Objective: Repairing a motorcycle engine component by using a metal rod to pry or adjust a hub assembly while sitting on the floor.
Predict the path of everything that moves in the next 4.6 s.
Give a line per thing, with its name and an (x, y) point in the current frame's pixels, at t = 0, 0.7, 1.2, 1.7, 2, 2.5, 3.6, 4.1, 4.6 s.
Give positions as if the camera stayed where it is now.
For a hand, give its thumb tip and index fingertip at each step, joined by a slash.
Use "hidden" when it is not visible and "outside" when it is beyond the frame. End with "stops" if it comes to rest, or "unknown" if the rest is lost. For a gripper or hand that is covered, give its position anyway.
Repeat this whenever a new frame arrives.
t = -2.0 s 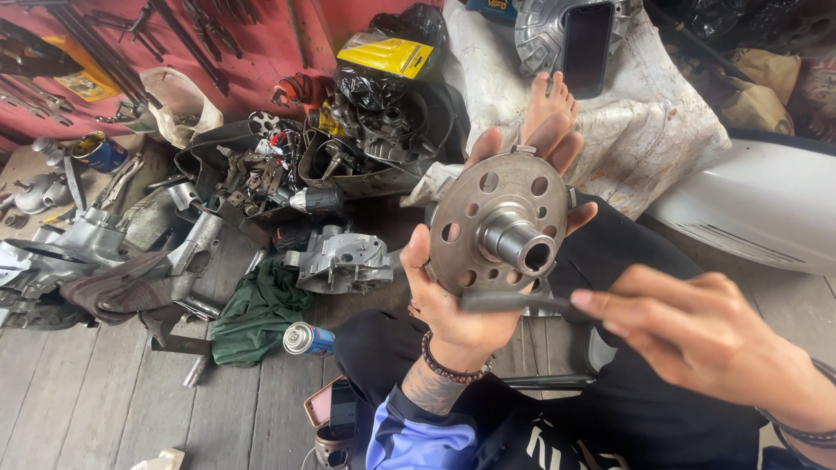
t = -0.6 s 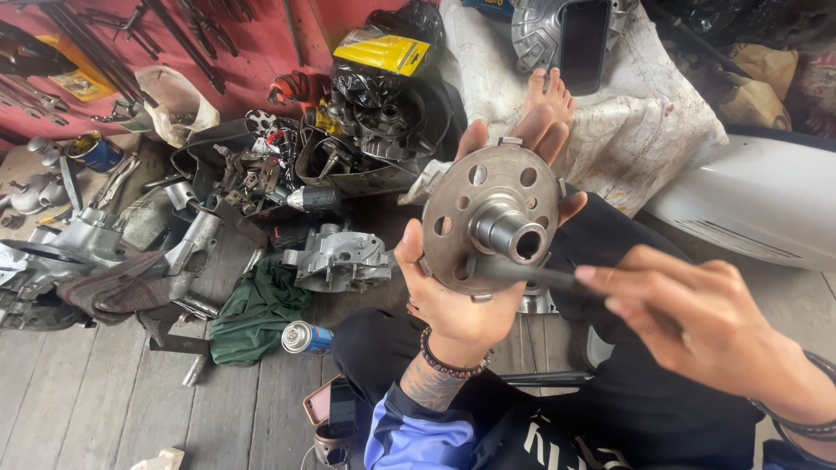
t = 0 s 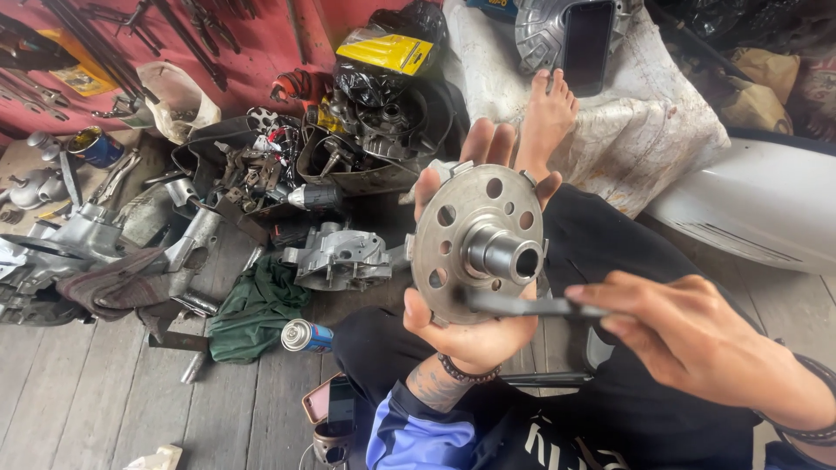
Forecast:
round perforated metal clutch hub: (481, 243) (484, 245) (494, 253) (485, 252) (487, 247) (501, 239) (498, 241) (497, 244) (501, 251)
dark gray rod-like wire brush: (564, 308) (564, 314) (560, 327) (564, 314) (569, 295) (572, 284) (599, 255) (601, 257) (609, 253)
left hand: (407, 286)/(433, 174) (409, 297)/(430, 180) (425, 300)/(436, 179) (417, 304)/(424, 187) (423, 298)/(431, 182) (419, 258)/(471, 136) (454, 290)/(469, 169) (451, 294)/(471, 182) (460, 299)/(474, 185)
right hand: (609, 323)/(575, 302) (611, 334)/(576, 313) (608, 336)/(576, 316) (611, 331)/(576, 312) (612, 312)/(585, 284) (611, 299)/(583, 275) (619, 292)/(603, 253) (620, 292)/(607, 255) (626, 284)/(625, 248)

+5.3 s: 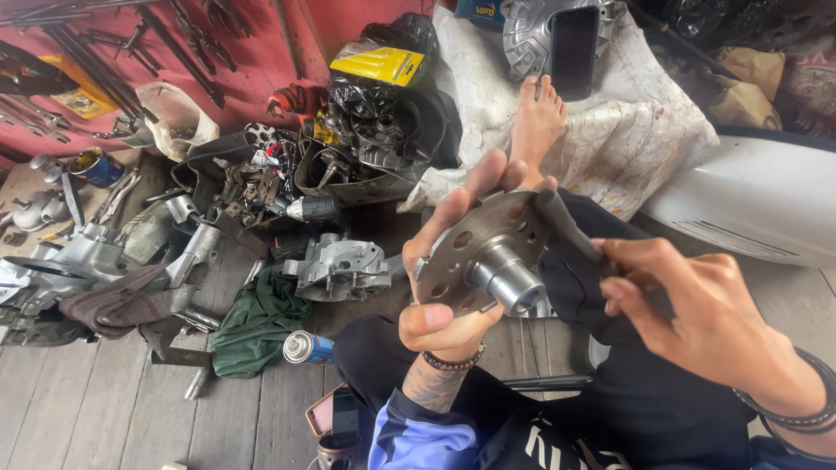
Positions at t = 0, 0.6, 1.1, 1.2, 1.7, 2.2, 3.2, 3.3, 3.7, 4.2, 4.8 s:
round perforated metal clutch hub: (486, 255) (488, 257) (490, 258) (498, 259) (501, 263) (508, 258) (504, 256) stops
dark gray rod-like wire brush: (594, 253) (592, 263) (593, 262) (601, 260) (593, 285) (598, 272) (597, 263) (618, 244) (597, 262) (599, 256) (610, 247)
left hand: (450, 305)/(458, 191) (444, 311)/(456, 200) (454, 311)/(463, 200) (453, 316)/(470, 205) (457, 325)/(479, 214) (481, 311)/(508, 186) (465, 280)/(538, 178) (464, 284)/(538, 177) (465, 285)/(539, 183) (455, 279)/(527, 175) (455, 289)/(531, 177)
right hand: (613, 281)/(611, 249) (610, 290)/(605, 257) (612, 289)/(604, 260) (612, 288)/(607, 255) (607, 301)/(601, 277) (617, 287)/(614, 263) (628, 279)/(609, 250) (638, 268)/(619, 235) (628, 279)/(608, 252) (628, 281)/(609, 250) (641, 257)/(626, 228)

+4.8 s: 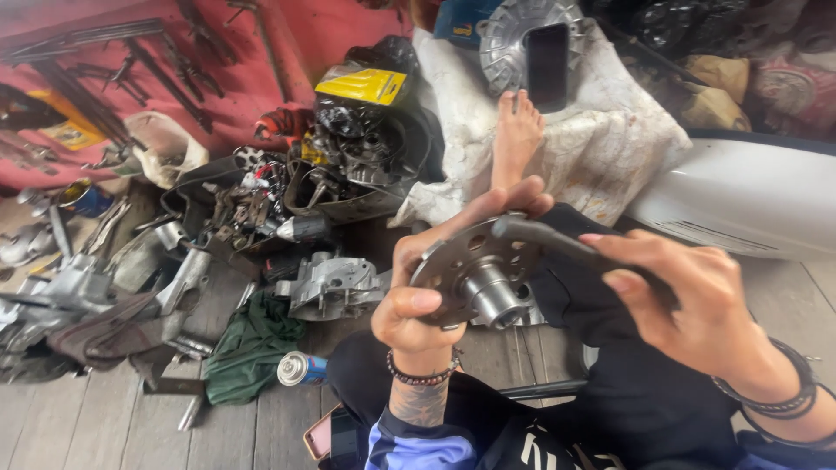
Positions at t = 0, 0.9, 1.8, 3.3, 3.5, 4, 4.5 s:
round perforated metal clutch hub: (475, 270) (480, 269) (479, 271) (476, 272) (475, 272) (471, 272) (500, 278)
dark gray rod-like wire brush: (585, 256) (586, 253) (589, 257) (574, 270) (571, 271) (590, 254) (604, 231)
left hand: (432, 306)/(499, 196) (435, 299)/(500, 191) (435, 298)/(497, 195) (428, 301)/(489, 194) (432, 303)/(491, 196) (430, 297)/(491, 191) (474, 288)/(556, 202)
right hand: (615, 264)/(600, 238) (619, 268)/(598, 240) (616, 273)/(597, 242) (602, 287)/(584, 261) (605, 284)/(587, 255) (616, 268)/(602, 248) (626, 224)/(619, 210)

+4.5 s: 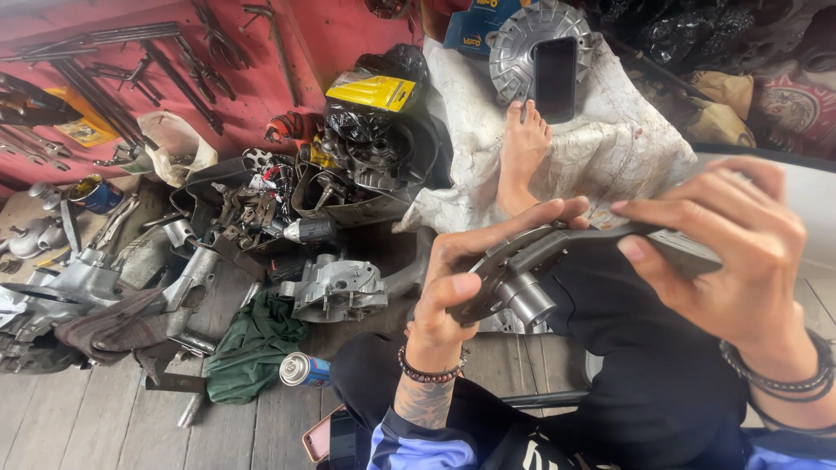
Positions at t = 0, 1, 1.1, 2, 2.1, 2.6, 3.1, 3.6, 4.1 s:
round perforated metal clutch hub: (508, 274) (516, 271) (515, 271) (523, 266) (526, 267) (525, 268) (526, 269) (523, 269) (518, 266)
dark gray rod-like wire brush: (609, 235) (592, 215) (598, 207) (580, 233) (585, 230) (589, 225) (599, 219) (589, 225) (579, 231)
left hand: (484, 281)/(563, 204) (466, 248)/(562, 198) (462, 250)/(565, 203) (448, 248)/(566, 197) stops
right hand: (629, 228)/(623, 215) (552, 234)/(614, 192) (565, 218)/(630, 178) (550, 249)/(615, 211) (554, 237)/(621, 201) (563, 228)/(624, 190) (567, 231)/(628, 191) (559, 240)/(624, 199) (555, 241)/(621, 207)

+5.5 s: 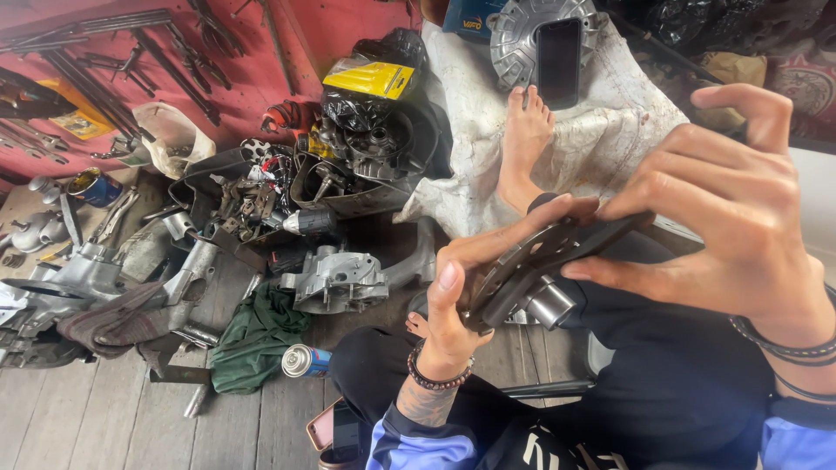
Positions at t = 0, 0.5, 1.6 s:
round perforated metal clutch hub: (522, 277) (485, 268) (479, 266)
dark gray rod-like wire brush: (579, 251) (595, 216) (584, 226)
left hand: (452, 261)/(573, 209) (388, 260)/(510, 197) (387, 268)/(488, 196)
right hand: (553, 258)/(620, 221) (572, 239)/(628, 215) (573, 251)/(582, 235)

